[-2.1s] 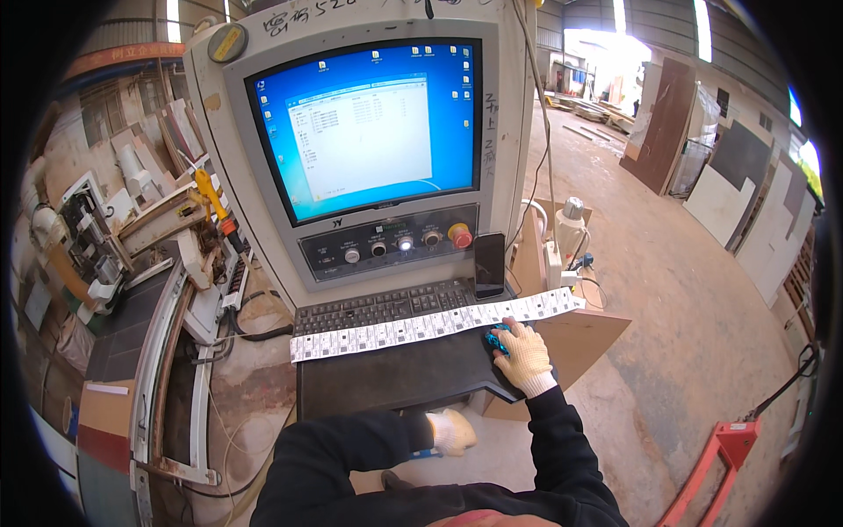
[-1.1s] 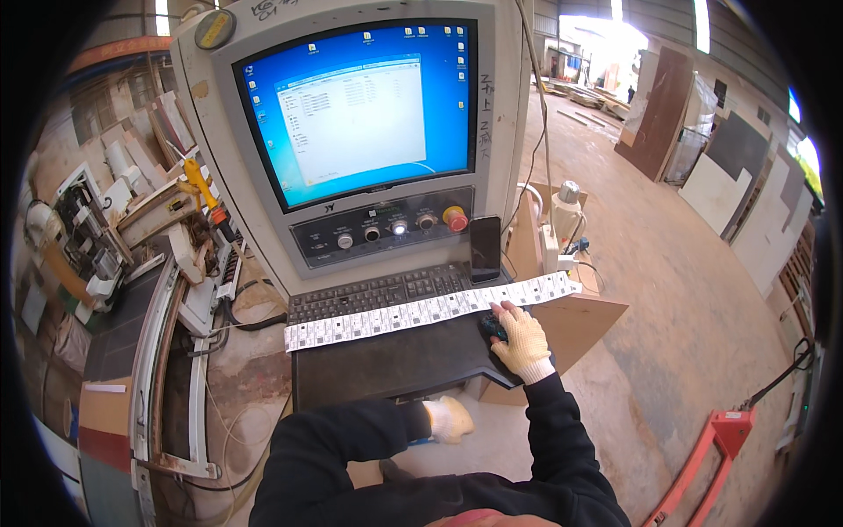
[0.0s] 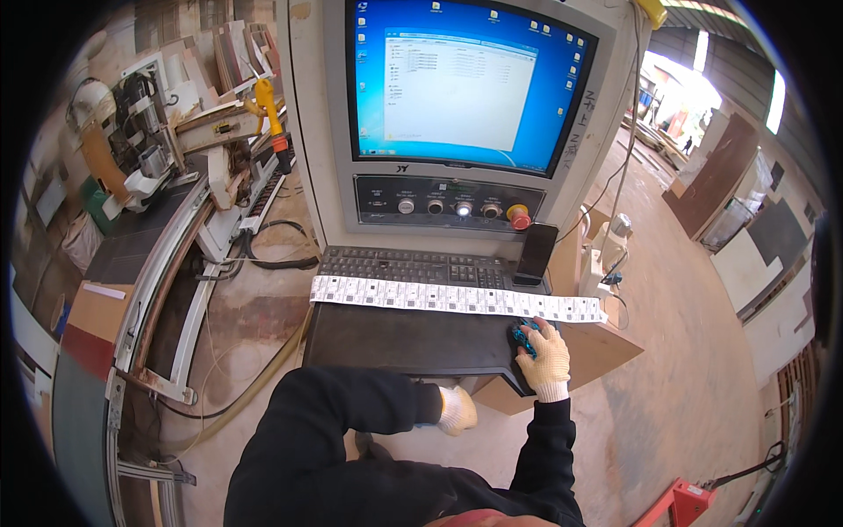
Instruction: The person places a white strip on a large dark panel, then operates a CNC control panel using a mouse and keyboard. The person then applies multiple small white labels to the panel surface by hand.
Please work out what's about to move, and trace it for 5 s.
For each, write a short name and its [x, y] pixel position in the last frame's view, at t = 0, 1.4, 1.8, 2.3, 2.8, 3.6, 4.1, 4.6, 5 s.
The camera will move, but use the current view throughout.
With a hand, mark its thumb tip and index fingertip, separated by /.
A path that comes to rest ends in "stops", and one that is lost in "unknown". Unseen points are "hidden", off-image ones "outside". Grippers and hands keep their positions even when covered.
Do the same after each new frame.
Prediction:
left hand: [454, 425]/[455, 421] [453, 428]/[455, 423] [451, 428]/[455, 423] [450, 425]/[449, 423] [458, 422]/[461, 418] [408, 380]/[411, 362] [387, 374]/[409, 366] [431, 396]/[437, 377] [417, 408]/[423, 389]
right hand: [522, 352]/[524, 330] [523, 349]/[529, 325] [522, 350]/[527, 326] [516, 346]/[534, 321] [511, 337]/[515, 327] [285, 387]/[283, 381] [284, 390]/[280, 383] [284, 386]/[277, 382] [269, 405]/[263, 399]

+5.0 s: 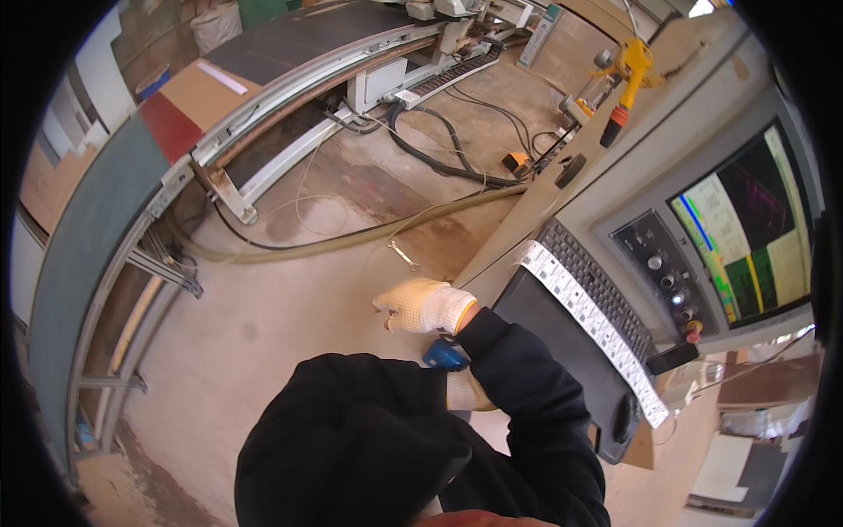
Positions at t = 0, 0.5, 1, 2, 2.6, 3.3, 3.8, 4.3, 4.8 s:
left hand: [502, 397]/[518, 384] [482, 397]/[497, 386] [481, 397]/[493, 388] [487, 384]/[500, 375] [499, 381]/[511, 371] [505, 376]/[517, 365] [513, 369]/[525, 357] [510, 376]/[523, 365] unknown
right hand: [392, 324]/[382, 309] [385, 327]/[377, 312] [382, 345]/[366, 325] [391, 338]/[378, 321] [393, 338]/[381, 324] [394, 337]/[380, 325] [380, 309]/[372, 292] [395, 300]/[381, 287] [393, 308]/[378, 303]

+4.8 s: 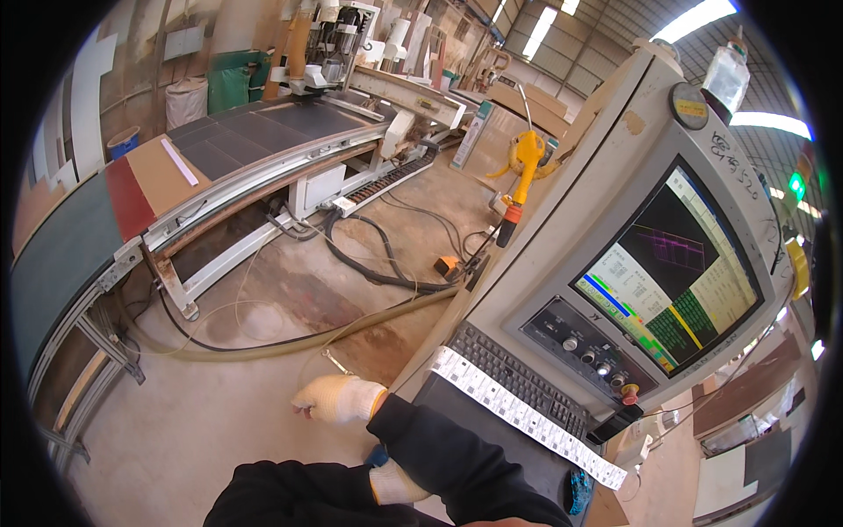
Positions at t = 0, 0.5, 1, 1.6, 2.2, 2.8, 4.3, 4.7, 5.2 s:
right hand: [314, 413]/[301, 409] [313, 426]/[298, 412] [313, 427]/[299, 414] [316, 423]/[302, 409] [315, 421]/[301, 406] [316, 418]/[300, 402] [306, 403]/[298, 394] [281, 399]/[276, 390] [305, 407]/[295, 395]

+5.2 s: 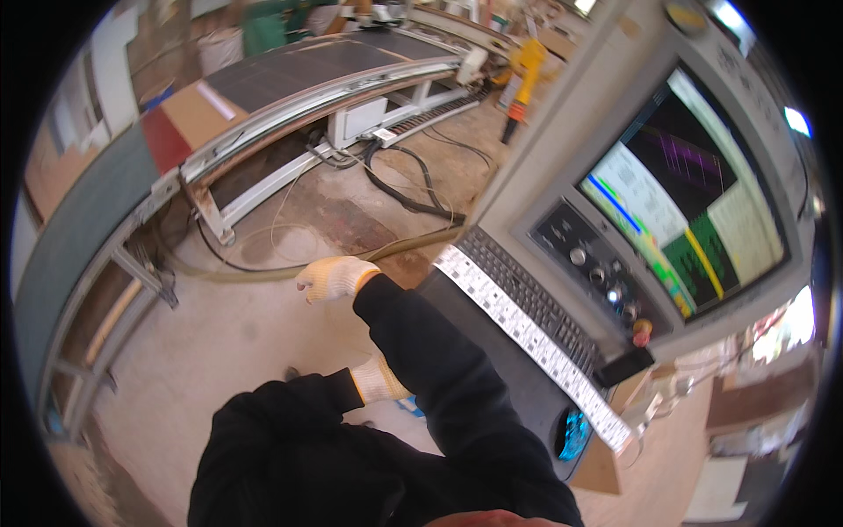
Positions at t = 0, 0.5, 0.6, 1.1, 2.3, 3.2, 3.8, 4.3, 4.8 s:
left hand: [418, 368]/[431, 353] [435, 391]/[456, 376] [435, 387]/[457, 373] [431, 381]/[448, 374] [426, 375]/[443, 370] [423, 373]/[440, 367] [422, 373]/[440, 369] [422, 381]/[442, 370] [423, 357]/[441, 361]
right hand: [312, 298]/[305, 289] [335, 292]/[328, 281] [344, 286]/[338, 276] [328, 293]/[324, 282] [334, 286]/[331, 274] [324, 290]/[320, 276] stops

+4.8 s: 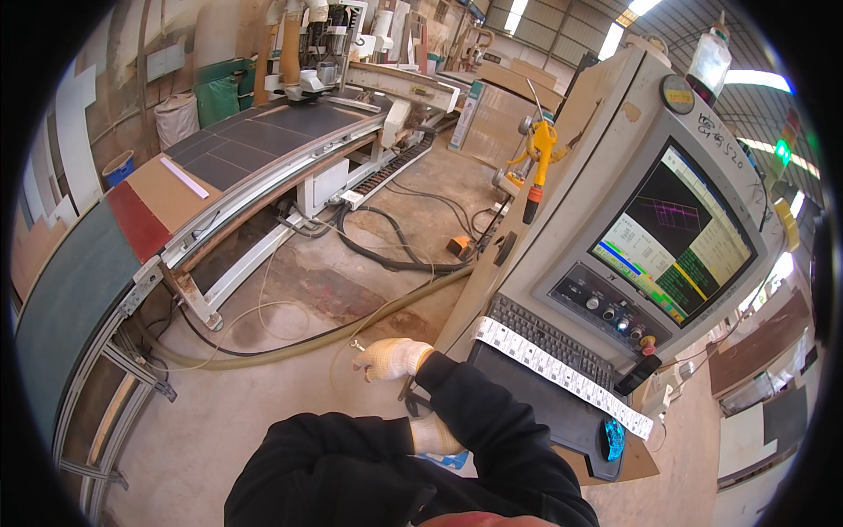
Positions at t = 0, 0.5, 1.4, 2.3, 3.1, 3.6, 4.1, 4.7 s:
left hand: [462, 414]/[480, 413] [469, 422]/[485, 417] [473, 438]/[485, 425] [464, 422]/[479, 414] [467, 426]/[482, 416] [462, 419]/[479, 415] unknown

